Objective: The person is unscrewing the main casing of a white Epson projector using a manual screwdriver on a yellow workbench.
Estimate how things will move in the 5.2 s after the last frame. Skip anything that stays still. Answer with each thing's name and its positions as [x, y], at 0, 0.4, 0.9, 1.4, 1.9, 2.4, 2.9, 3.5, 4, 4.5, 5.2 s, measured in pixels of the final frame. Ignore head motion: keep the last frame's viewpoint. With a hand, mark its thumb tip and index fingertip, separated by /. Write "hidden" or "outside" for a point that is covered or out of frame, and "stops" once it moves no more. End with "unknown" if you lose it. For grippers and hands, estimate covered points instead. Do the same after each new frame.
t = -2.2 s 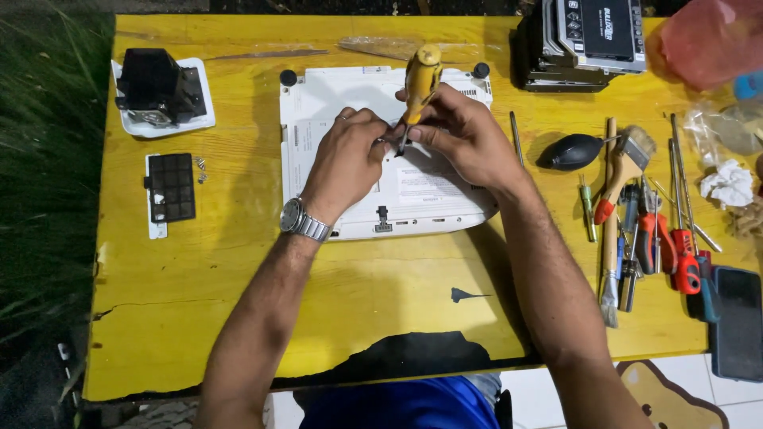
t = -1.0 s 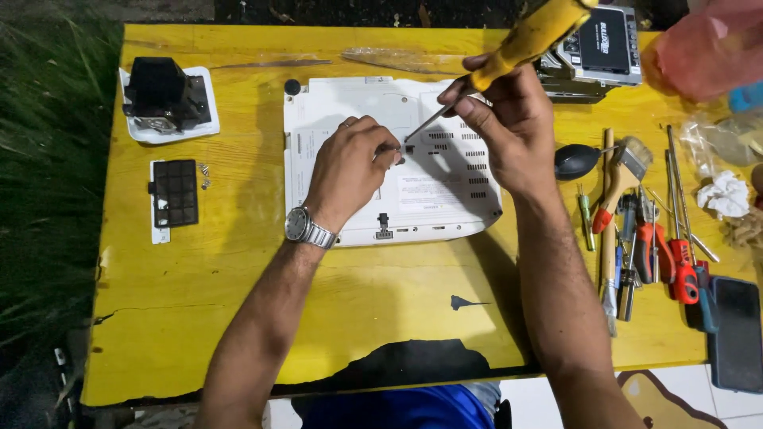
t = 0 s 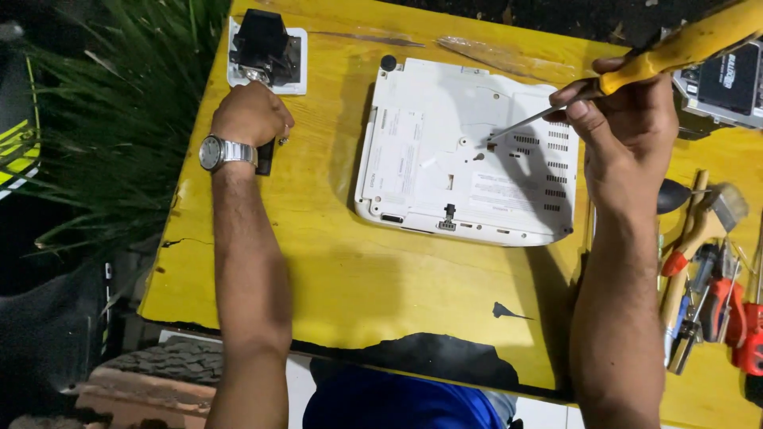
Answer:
yellow-handled screwdriver: [626, 77] [679, 77] [714, 117] [680, 113] [683, 133] [675, 143] [683, 145] [681, 138] [681, 139] [685, 140] [658, 139]
left hand: [284, 125]/[291, 131] [294, 89]/[298, 88] [576, 181]/[595, 142] [577, 166]/[585, 167] [595, 172]/[590, 171] [595, 178]/[585, 176] [597, 178]/[584, 174] [593, 179]/[599, 164] [603, 176]/[597, 160] [599, 166]/[612, 165] [591, 171]/[584, 165]
right hand: [574, 101]/[603, 70] [634, 89]/[733, 35] [682, 131]/outside [643, 134]/[749, 55] [667, 110]/[714, 80] [694, 124]/[706, 99] [701, 126]/[716, 89] [720, 113]/[722, 69] [726, 112]/[725, 88] [721, 112]/[730, 92] [613, 164]/[640, 134]

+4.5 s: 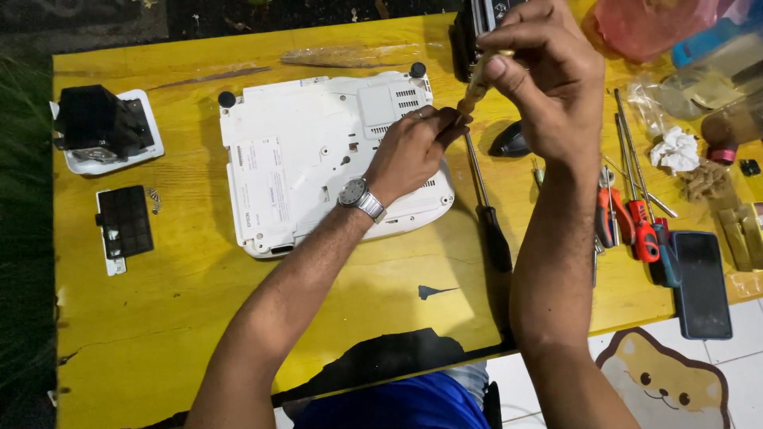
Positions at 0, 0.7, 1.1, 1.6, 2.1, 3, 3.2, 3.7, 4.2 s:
yellow-handled screwdriver: [473, 93] [471, 95] [467, 96] [466, 91] [492, 75] [538, 19] [512, 26] [480, 37] [502, 26]
small metal screw: hidden hidden hidden hidden [440, 147] [403, 108] [304, 119] hidden hidden
left hand: [452, 129]/[464, 125] [448, 136]/[440, 133] [452, 136]/[446, 145] [459, 146]/[446, 123] [434, 132]/[450, 125] [407, 113]/[400, 108] [306, 125]/[302, 118] [150, 198]/[153, 190] [147, 193]/[143, 179]
right hand: [486, 61]/[486, 41] [445, 129]/[457, 94] [455, 126]/[445, 99] [451, 128]/[450, 105] [476, 107]/[464, 47] [494, 47]/outside [475, 54]/outside [449, 58]/[467, 6] [468, 33]/outside

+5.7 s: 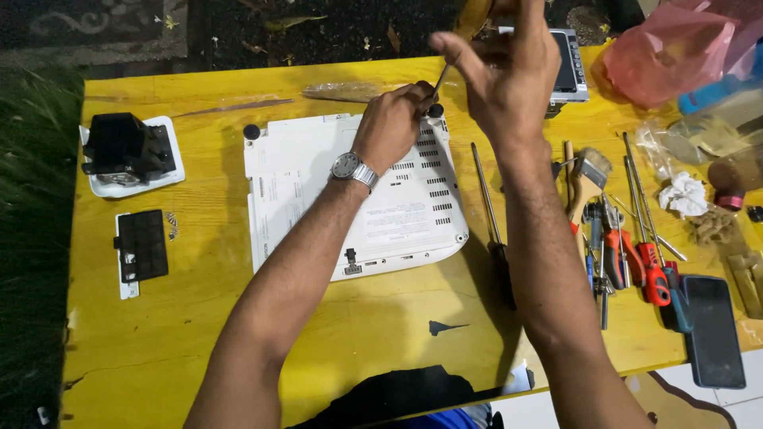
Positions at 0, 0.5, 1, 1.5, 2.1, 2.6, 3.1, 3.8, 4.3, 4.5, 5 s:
yellow-handled screwdriver: [463, 33] [456, 42] [454, 33] [440, 37] [440, 42] [448, 35] [470, 31] [506, 25] [434, 42] [395, 53] [365, 51]
small metal screw: hidden hidden hidden hidden hidden hidden [429, 100] [389, 82] hidden hidden hidden
left hand: [419, 111]/[430, 104] [419, 103]/[438, 76] [429, 84]/[436, 72] [426, 94]/[433, 82] [438, 90]/[428, 92] [427, 88]/[430, 84] [425, 97]/[430, 93] [389, 89]/[387, 79] [167, 212]/[155, 211] [173, 220]/[167, 217] [187, 193]/[184, 187]
right hand: [432, 34]/outside [475, 14]/outside [490, 6]/outside [475, 10]/[425, 11] [422, 64]/[432, 59] [421, 73]/[429, 63] [446, 65]/[449, 44] [461, 51]/[470, 37] [393, 71]/[403, 54] [363, 84]/[364, 69] [346, 84]/[344, 72]

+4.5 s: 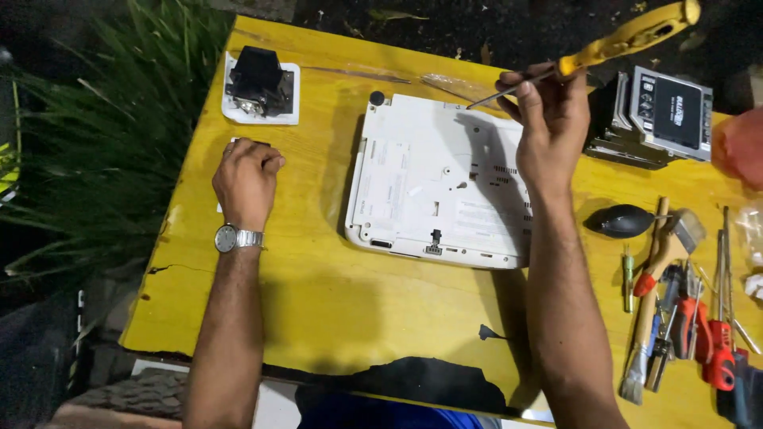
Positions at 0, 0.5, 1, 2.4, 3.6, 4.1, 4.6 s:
yellow-handled screwdriver: [575, 63] [537, 55] [517, 47] [509, 36] [509, 34] [536, 24] [481, 26]
small metal screw: hidden hidden hidden hidden hidden [466, 96] [315, 111]
left hand: [281, 161]/[277, 156] [318, 138]/[316, 132] [457, 102]/[463, 100] [457, 107]/[470, 89] [447, 98]/[463, 97] [463, 103]/[468, 93] [315, 113]/[312, 108]
right hand: [529, 84]/[535, 71] [504, 80]/[507, 69] [484, 76]/[498, 69] outside [488, 62]/[488, 51] [509, 54]/[524, 11] [452, 51]/[477, 26]

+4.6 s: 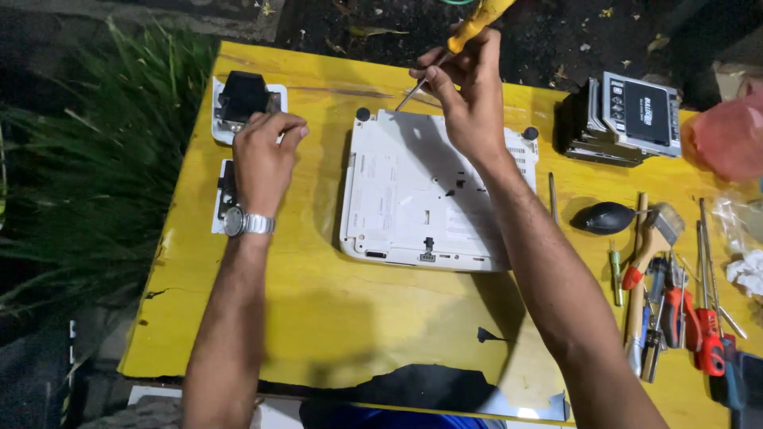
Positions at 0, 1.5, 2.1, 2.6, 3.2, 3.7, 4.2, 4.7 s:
yellow-handled screwdriver: [458, 42] [396, 55] [393, 50] [388, 49] [390, 51] [394, 40] [389, 34] [375, 47]
left hand: [305, 130]/[302, 125] [306, 143]/[315, 132] [369, 109]/[377, 105] [373, 108]/[375, 105] [374, 103]/[363, 105] [390, 100]/[386, 101] [393, 101]/[386, 104] [376, 99]/[380, 100]
right hand: [432, 66]/[454, 41] [381, 77]/[399, 59] [366, 59]/[389, 25] [410, 21]/[394, 14] [404, 24]/[378, 57] [371, 37]/[382, 33] [377, 36]/[383, 23] [361, 80]/[375, 75]

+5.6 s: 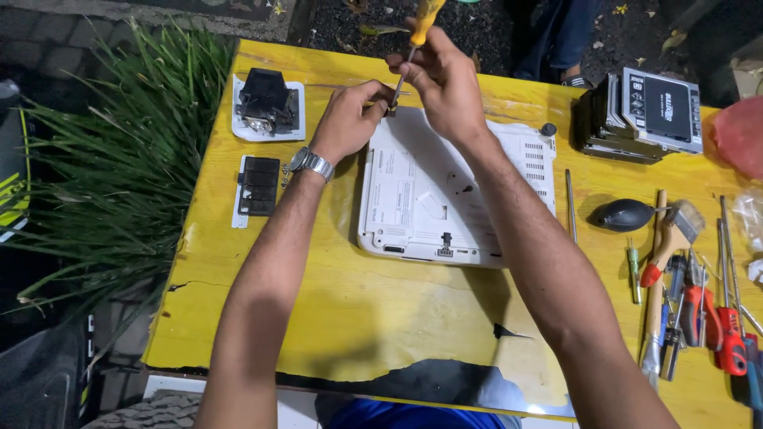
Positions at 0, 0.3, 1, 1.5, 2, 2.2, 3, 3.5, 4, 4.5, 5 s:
yellow-handled screwdriver: [418, 37] [422, 23] [399, 59] [386, 72] [380, 67] [378, 66] [374, 69] [376, 62] [383, 64] stops
small metal screw: [391, 108] [376, 99] hidden hidden hidden hidden hidden hidden hidden hidden hidden
left hand: [383, 101]/[394, 101] [373, 104]/[377, 93] [284, 167]/[288, 170] [289, 137]/[294, 129] [376, 103]/[385, 101] [381, 104]/[379, 98] [384, 104]/[388, 81] [401, 93]/[370, 99] [384, 94]/[366, 99] [376, 107]/[367, 105] [382, 113]/[375, 104]
right hand: [401, 66]/[405, 22] [401, 51]/[403, 11] [384, 85]/[389, 66] [373, 101]/[379, 92] [360, 41]/[388, 35] [368, 45]/[380, 40] [369, 25]/[383, 38] [371, 31]/[391, 20] [361, 87]/[376, 76] [363, 99]/[376, 95] [367, 95]/[375, 90]

